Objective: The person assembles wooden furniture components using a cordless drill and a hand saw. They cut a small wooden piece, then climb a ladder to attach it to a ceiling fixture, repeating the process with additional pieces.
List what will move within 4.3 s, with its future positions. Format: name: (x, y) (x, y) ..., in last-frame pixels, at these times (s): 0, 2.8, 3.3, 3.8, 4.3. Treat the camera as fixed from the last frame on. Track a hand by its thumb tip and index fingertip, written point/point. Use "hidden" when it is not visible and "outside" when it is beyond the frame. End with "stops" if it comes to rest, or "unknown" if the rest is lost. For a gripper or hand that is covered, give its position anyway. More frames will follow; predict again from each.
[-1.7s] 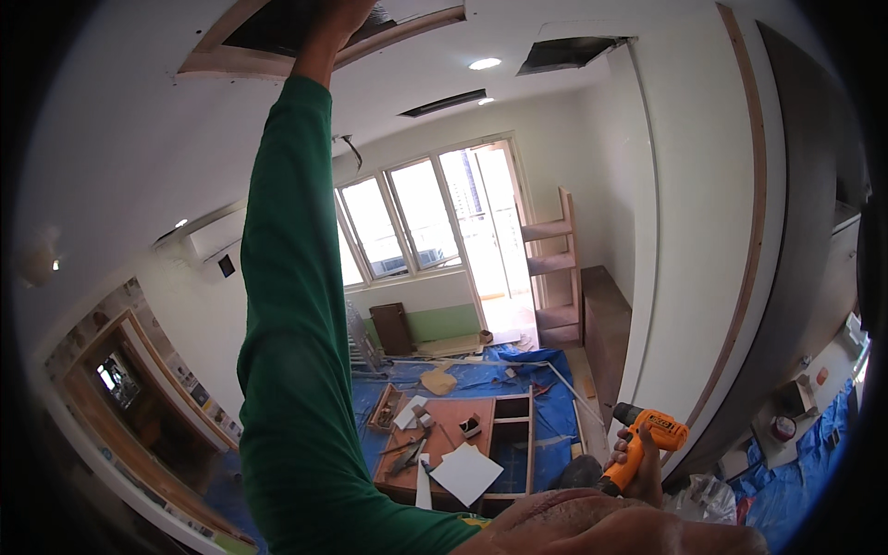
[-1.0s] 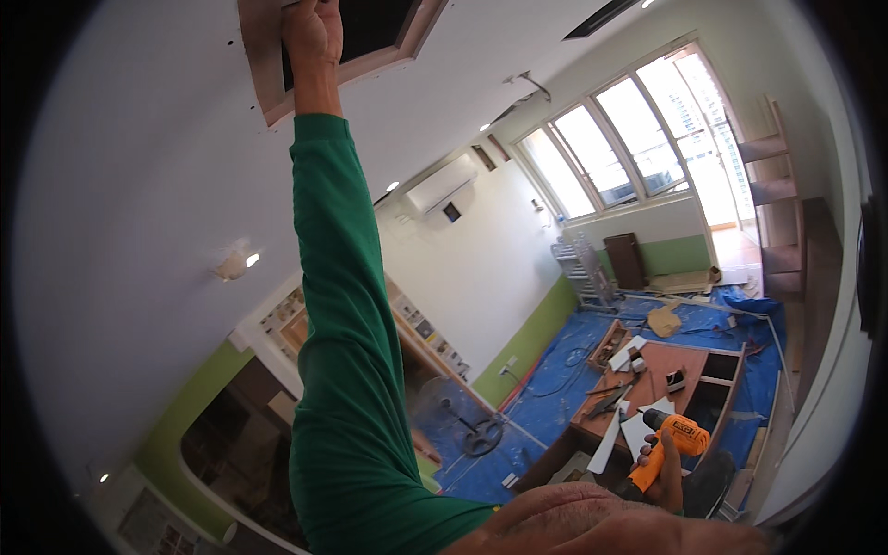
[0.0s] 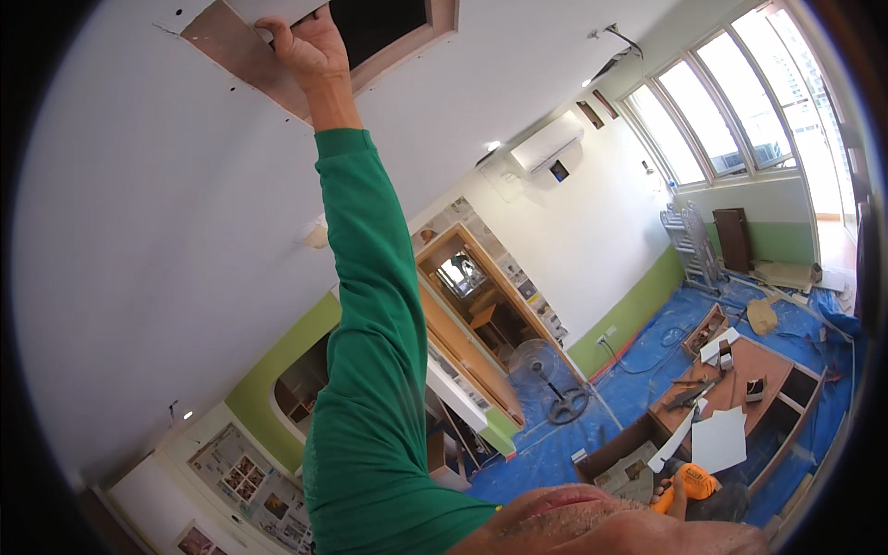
orange cordless drill: (687, 484) (695, 505) (707, 485) (682, 494) (675, 499)
small white wooden board: (272, 10) (512, 272) (583, 493) (540, 540) (542, 546)
left hand: (278, 10)/outside (465, 187)/(496, 179) (587, 463)/(590, 465) (547, 515)/(547, 519) (551, 514)/(554, 524)
right hand: (681, 475)/(669, 484) (685, 496)/(683, 498) (698, 496)/(718, 480) (685, 501)/(694, 482) (685, 502)/(692, 486)

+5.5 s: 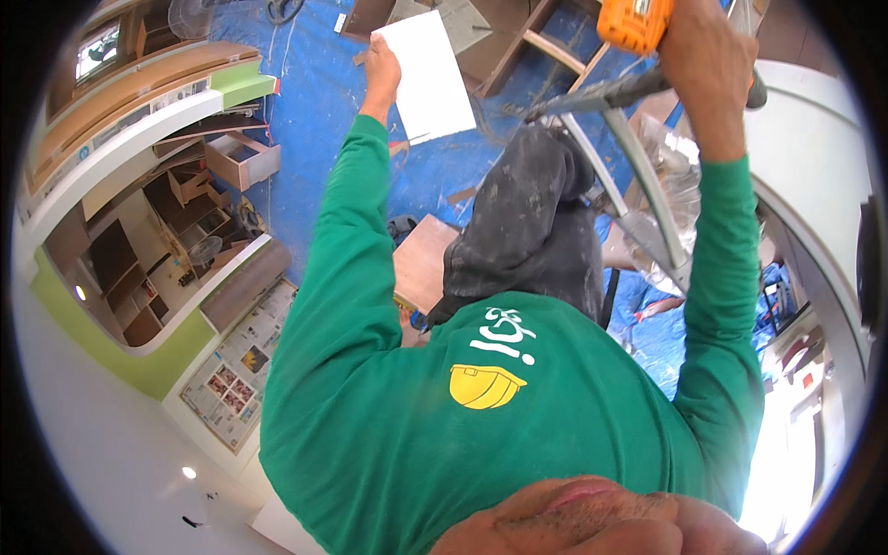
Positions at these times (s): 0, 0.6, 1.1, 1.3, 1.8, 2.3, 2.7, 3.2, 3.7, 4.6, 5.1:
orange cordless drill: (635, 19) outside (517, 58) (478, 87) (461, 155) (372, 54) (356, 98) (329, 99) (338, 5) outside outside
small white wooden board: (426, 76) (354, 166) (368, 193) (356, 203) (312, 180) (266, 115) (244, 68) (253, 16) outside outside outside
left hand: (372, 38)/(395, 40) (300, 154)/(317, 142) (330, 190)/(343, 180) (319, 208)/(331, 195) (278, 185)/(292, 174) (236, 122)/(251, 112) (218, 63)/(234, 53) (231, 4)/outside outside outside outside

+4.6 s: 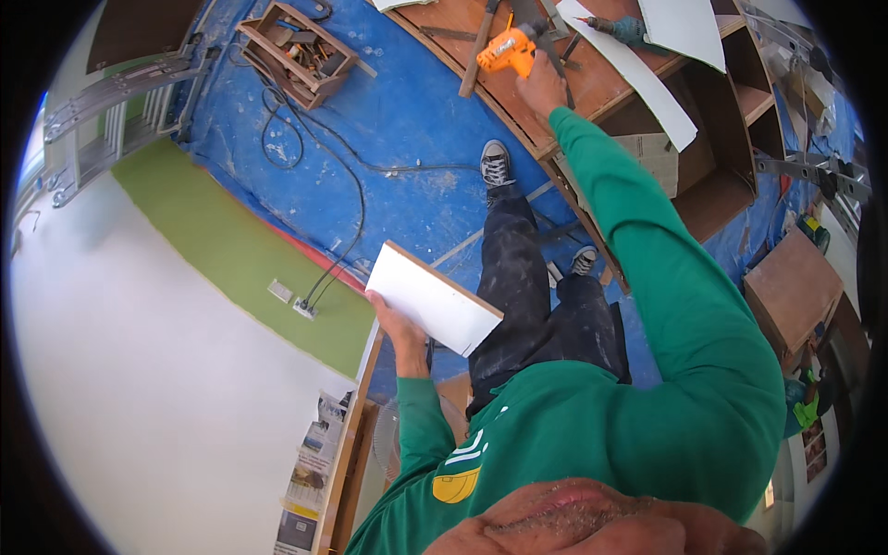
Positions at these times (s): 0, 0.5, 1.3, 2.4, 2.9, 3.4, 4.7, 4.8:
orange cordless drill: (511, 51) (492, 15) stops
small white wooden board: (434, 298) (434, 263) (453, 213) (612, 273) (617, 274) (623, 279) (628, 288) (628, 289)
hand saw with wooden handle: (537, 31) (537, 31) (580, 104) (611, 405) (634, 374) (624, 369) (632, 368) (633, 370)
left hand: (369, 292)/(386, 271) (372, 241)/(393, 231) (398, 164)/(421, 162) (598, 266)/(598, 259) (604, 271)/(593, 258) (643, 290)/(640, 279) (648, 296)/(646, 287) (649, 296)/(646, 287)
right hand: (521, 76)/(535, 58) (501, 36)/(521, 18) (596, 200)/(631, 165) (585, 424)/(581, 422) (614, 392)/(616, 387) (609, 378)/(614, 375) (610, 391)/(615, 386) (611, 392)/(616, 388)

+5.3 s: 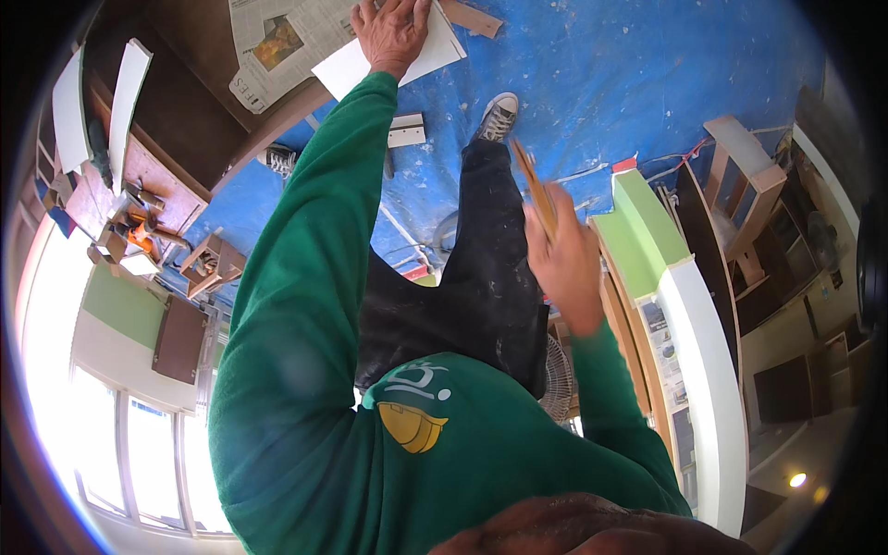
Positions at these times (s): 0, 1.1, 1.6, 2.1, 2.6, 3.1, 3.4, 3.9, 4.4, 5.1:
small white wooden board: (388, 53) (393, 54) (389, 55) (387, 55) (389, 55) (396, 66) (403, 74) (379, 62) stops
hand saw with wooden handle: (513, 143) (462, 42) (509, 133) (514, 138) (481, 72) (461, 18) (467, 20) (426, 12) (435, 21) (432, 16)
left hand: outside/(413, 0) outside outside outside outside (450, 29)/(438, 30) (456, 30)/(440, 31) outside/(390, 5) (397, 4)/(392, 5) (394, 4)/(387, 5)
right hand: (529, 211)/(546, 185) (510, 139)/(523, 125) (531, 217)/(545, 198) (543, 238)/(556, 219) (504, 140)/(524, 135) (467, 49)/(488, 49) (481, 75)/(500, 78) (431, 36)/(451, 29) (462, 67)/(477, 55) (444, 43)/(455, 32)

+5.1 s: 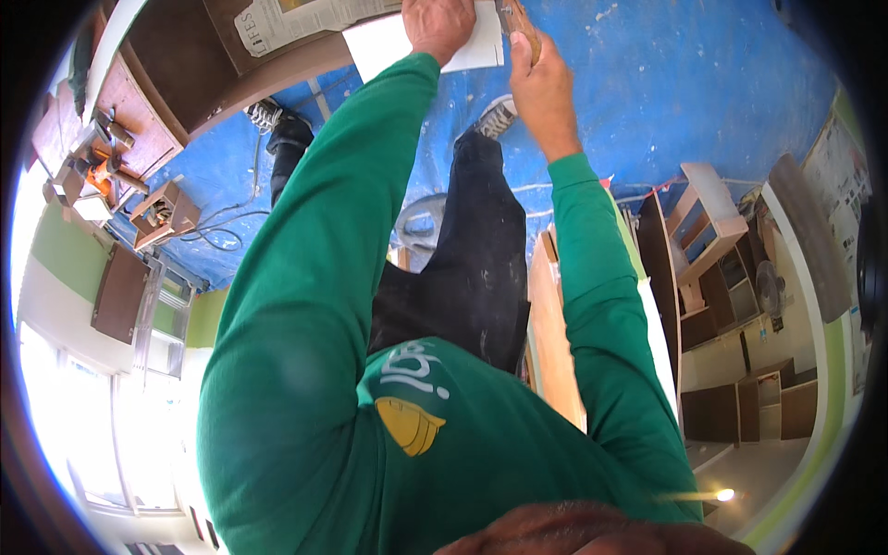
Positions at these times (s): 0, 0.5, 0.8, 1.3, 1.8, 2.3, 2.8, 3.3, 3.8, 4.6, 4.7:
hand saw with wooden handle: (511, 14) (510, 5) (551, 143) (537, 115) (516, 46) (514, 30) (511, 18) (515, 39) (518, 42) (517, 65) (544, 154)
right hand: (516, 45)/(523, 37) (516, 29)/(523, 28) (582, 264)/(592, 232) (557, 199)/(567, 175) (526, 94)/(532, 89) (518, 67)/(525, 61) (511, 36)/(522, 34) (519, 83)/(527, 74) (530, 90)/(536, 79) (532, 120)/(537, 110) (561, 257)/(575, 227)

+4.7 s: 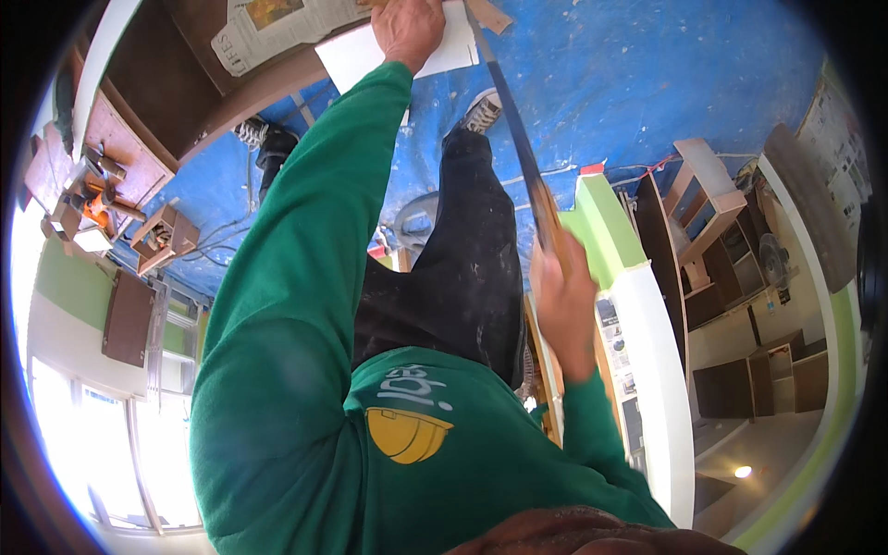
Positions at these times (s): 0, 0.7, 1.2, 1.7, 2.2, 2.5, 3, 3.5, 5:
hand saw with wooden handle: (524, 153) (518, 123) (528, 147) (531, 160) (521, 151) (491, 24) (487, 44) (511, 125) (521, 166)
right hand: (545, 257)/(559, 225) (530, 189)/(538, 166) (556, 260)/(566, 227) (559, 272)/(568, 242) (542, 252)/(556, 222) (488, 41)/(496, 35) (490, 80)/(500, 72) (517, 188)/(530, 166) (535, 260)/(547, 232)

